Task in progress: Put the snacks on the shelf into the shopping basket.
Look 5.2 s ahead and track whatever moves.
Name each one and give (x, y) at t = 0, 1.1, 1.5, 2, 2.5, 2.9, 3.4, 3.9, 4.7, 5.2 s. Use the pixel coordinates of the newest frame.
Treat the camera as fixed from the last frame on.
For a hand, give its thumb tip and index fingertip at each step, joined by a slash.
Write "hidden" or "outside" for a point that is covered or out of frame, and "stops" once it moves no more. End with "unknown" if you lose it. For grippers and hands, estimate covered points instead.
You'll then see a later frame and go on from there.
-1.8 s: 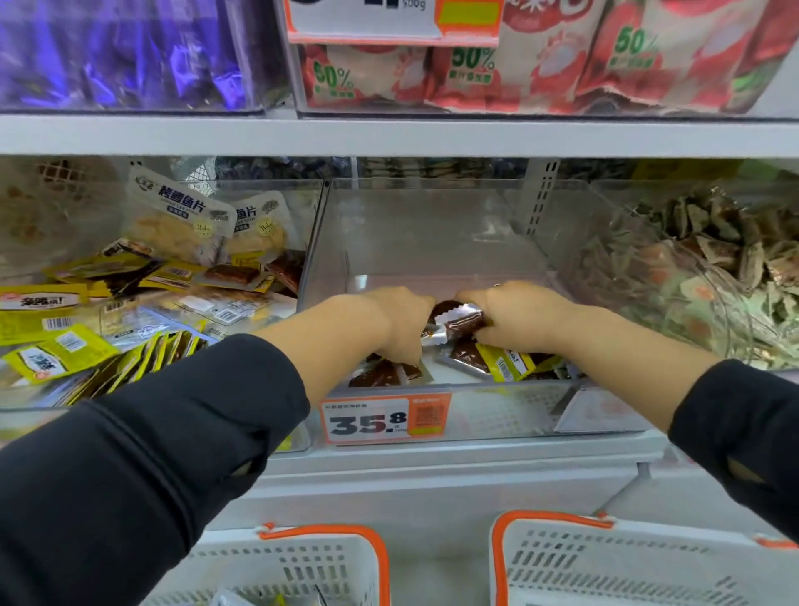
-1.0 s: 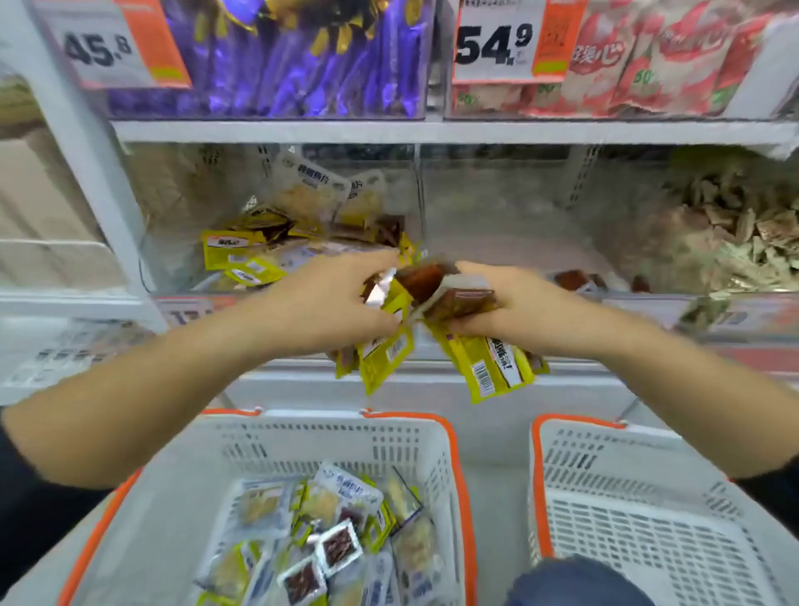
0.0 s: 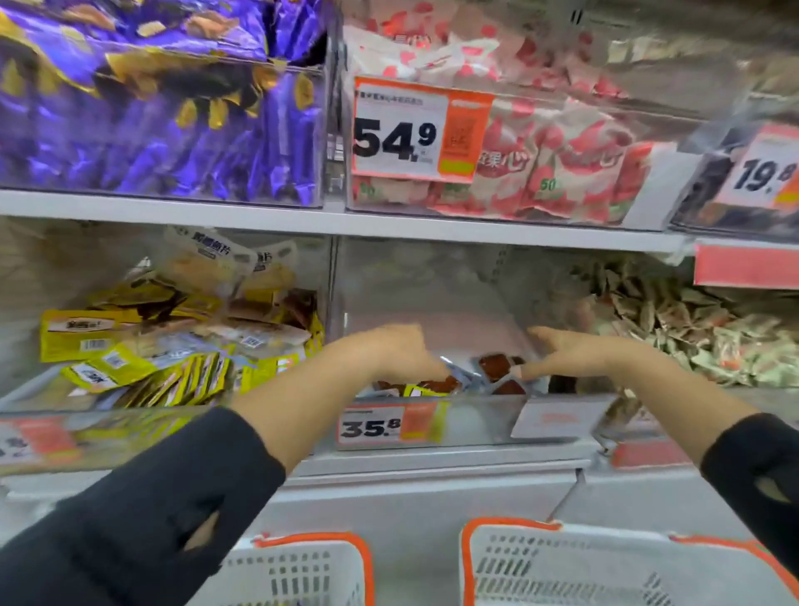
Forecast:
bunch of yellow and brown snack packets: (462, 379) (454, 376) (463, 369) (465, 373) (471, 373) (464, 380) (460, 380) (471, 383) (464, 387) (460, 400)
left hand: (445, 371)/(420, 363) (408, 412)/(406, 387) (458, 404)/(426, 361) (452, 389)/(430, 327) (460, 399)/(434, 366) (479, 373)/(463, 378) (450, 410)/(419, 367) (458, 410)/(432, 391) (426, 399)/(430, 388) (424, 420)/(407, 406)
right hand: (506, 376)/(520, 333) (495, 410)/(478, 375) (481, 377)/(483, 331) (470, 358)/(480, 370) (499, 420)/(469, 372) (496, 410)/(473, 380) (453, 358)/(448, 342) (498, 398)/(475, 382) (508, 411)/(485, 395) (498, 432)/(480, 406)

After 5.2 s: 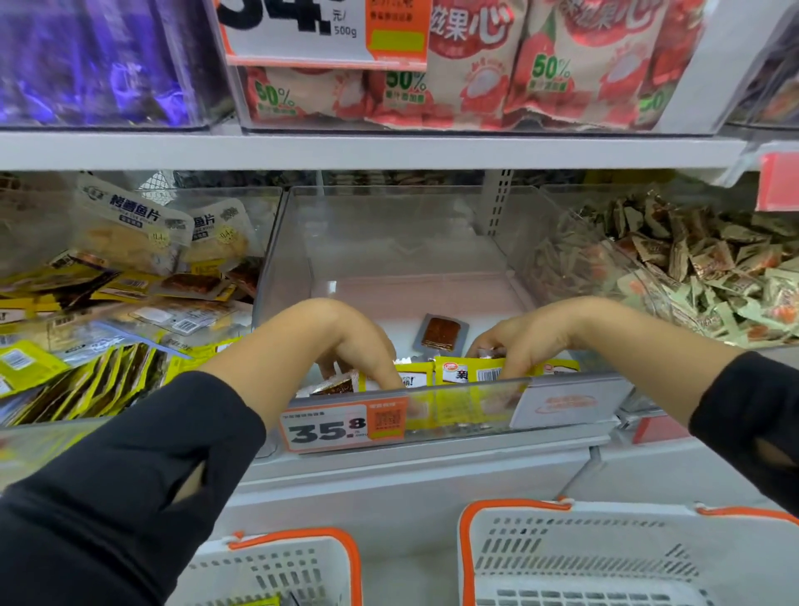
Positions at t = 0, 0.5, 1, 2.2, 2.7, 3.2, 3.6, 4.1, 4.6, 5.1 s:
bunch of yellow and brown snack packets: (443, 381) (443, 368) (431, 263) outside hidden hidden hidden hidden hidden hidden
small bunch of brown and yellow snack packets: hidden hidden (457, 338) (457, 338) (457, 338) (439, 367) (404, 383) (398, 384) (414, 394) (415, 383)
left hand: (403, 404)/(386, 387) (404, 390)/(405, 367) (403, 293)/(381, 233) (236, 372)/(265, 387) (462, 370)/(446, 299) (462, 349)/(447, 352) (391, 378)/(410, 361) (392, 382)/(378, 361) (405, 399)/(377, 402) (395, 396)/(389, 376)
right hand: (493, 415)/(473, 382) (475, 392)/(467, 359) (456, 288)/(465, 252) (434, 327)/(429, 341) (535, 374)/(517, 347) (487, 382)/(463, 363) (455, 394)/(429, 379) (426, 405)/(419, 393) (434, 407)/(436, 394) (433, 404)/(435, 396)

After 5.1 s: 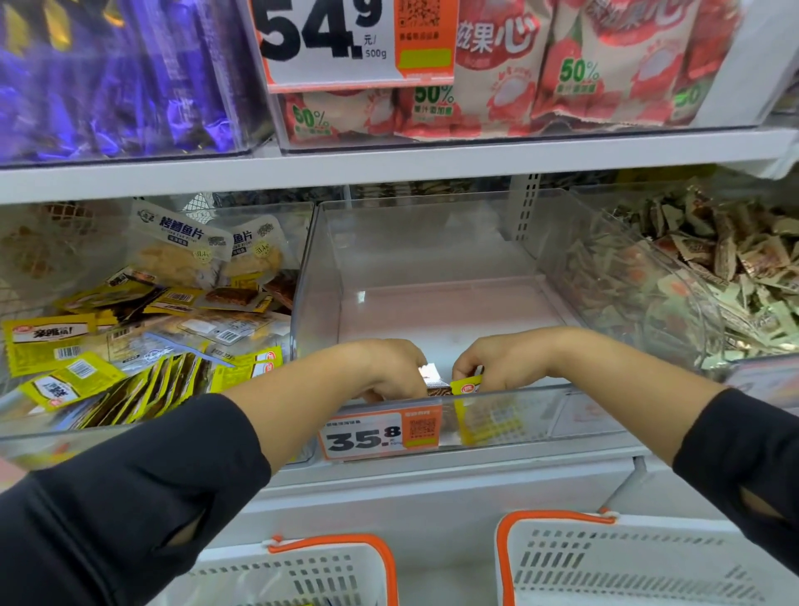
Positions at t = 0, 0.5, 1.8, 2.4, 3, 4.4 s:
small bunch of brown and yellow snack packets: (447, 390) (469, 396) outside hidden hidden hidden
bunch of clear and brown snack packets: hidden hidden (190, 335) (190, 335) (189, 333) (70, 324)
left hand: (428, 403)/(421, 383) (449, 409)/(446, 374) outside outside (187, 418)/(176, 338) (79, 352)/(90, 314)
right hand: (466, 411)/(468, 403) (486, 415)/(482, 416) outside (177, 380)/(201, 363) (229, 402)/(254, 332) (190, 299)/(189, 283)

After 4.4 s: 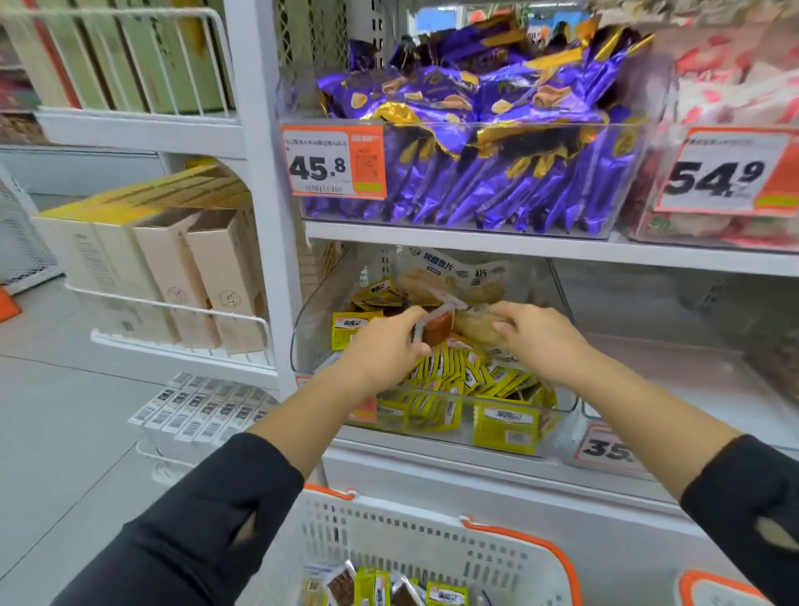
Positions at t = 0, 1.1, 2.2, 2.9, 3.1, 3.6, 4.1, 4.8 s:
bunch of clear and brown snack packets: (452, 325) outside hidden hidden hidden hidden hidden hidden
bunch of fish slice pouches and small packets: hidden (414, 364) (413, 350) (418, 350) (428, 337) (430, 348) (422, 344) (425, 339)
left hand: (430, 341)/(428, 317) (367, 387)/(374, 384) (412, 388)/(389, 332) (409, 379)/(394, 315) (409, 351)/(384, 335) (420, 399)/(400, 339) (395, 367)/(391, 355) (381, 371)/(392, 332)
right hand: (495, 320)/(482, 307) (470, 388)/(458, 385) (429, 374)/(412, 333) (438, 346)/(414, 320) (453, 335)/(443, 310) (452, 364)/(435, 323) (453, 356)/(440, 330) (465, 348)/(439, 323)

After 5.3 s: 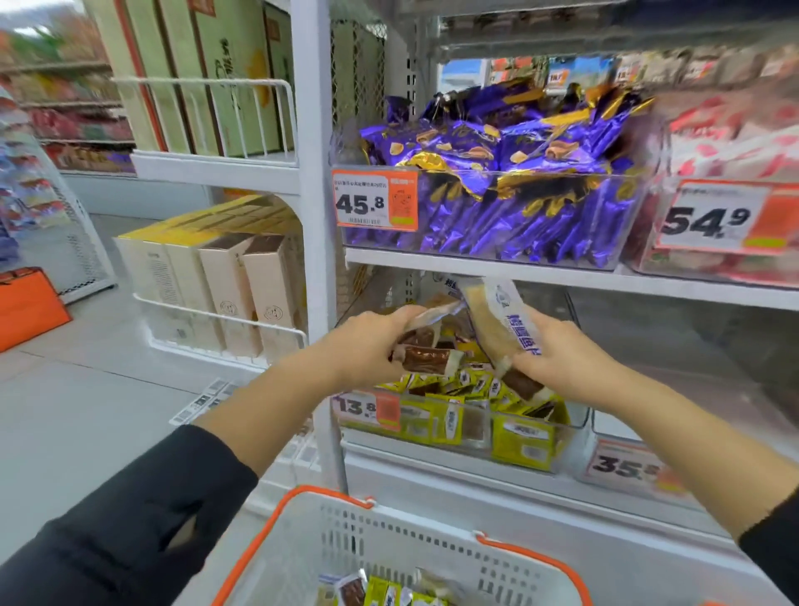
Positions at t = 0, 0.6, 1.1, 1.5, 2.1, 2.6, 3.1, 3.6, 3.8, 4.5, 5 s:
bunch of fish slice pouches and small packets: (472, 335) outside hidden hidden hidden hidden hidden hidden hidden hidden hidden
bunch of yellow and brown snack packets: hidden (448, 368) (448, 368) (448, 368) (442, 362) (442, 369) (454, 349) (447, 438) (412, 584) hidden hidden
left hand: (400, 358)/(431, 305) (379, 592)/(363, 490) (410, 363)/(407, 358) (432, 373)/(398, 353) (456, 382)/(434, 355) (429, 387)/(435, 342) (427, 340)/(433, 306) (419, 439)/(433, 379) (406, 508)/(424, 442) (444, 360)/(406, 309) (449, 357)/(435, 354)
right hand: (505, 354)/(489, 325) (464, 583)/(465, 525) (502, 383)/(492, 356) (457, 362)/(480, 383) (457, 383)/(454, 350) (439, 396)/(445, 361) (474, 350)/(472, 321) (492, 460)/(466, 406) (485, 471)/(460, 422) (432, 397)/(439, 356) (437, 398)/(454, 367)

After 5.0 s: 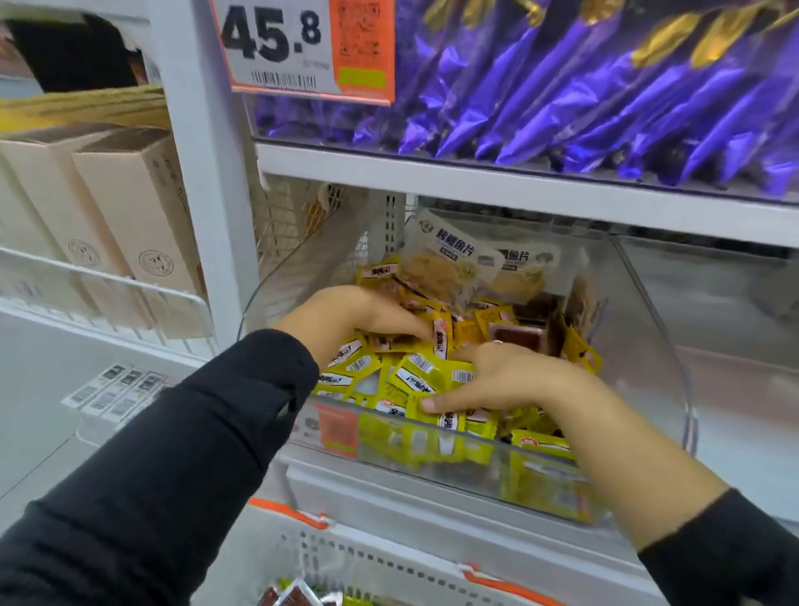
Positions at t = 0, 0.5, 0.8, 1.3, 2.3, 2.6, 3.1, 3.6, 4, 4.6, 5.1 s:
bunch of yellow snack packets: (418, 372) (414, 366) (418, 376) (419, 384) (436, 349) (456, 388) outside outside stops
bunch of white pouches and yellow packets: hidden hidden hidden hidden (480, 341) (480, 341) (480, 341) (480, 341) (466, 317) (460, 356) (450, 380)
left hand: (440, 335)/(420, 328) (382, 375)/(374, 320) (388, 412)/(378, 362) (398, 406)/(406, 350) (419, 377)/(420, 306) (445, 466)/(440, 338) outside (412, 342)/(405, 332) (443, 312)/(405, 266) (413, 357)/(374, 336) (396, 411)/(361, 371)
right hand: (419, 402)/(446, 348) (425, 406)/(436, 349) (444, 415)/(447, 344) (436, 435)/(443, 387) (459, 386)/(460, 326) (508, 450)/(494, 347) outside (502, 358)/(524, 340) (484, 271)/(503, 233) (464, 308)/(474, 295) (479, 427)/(535, 405)

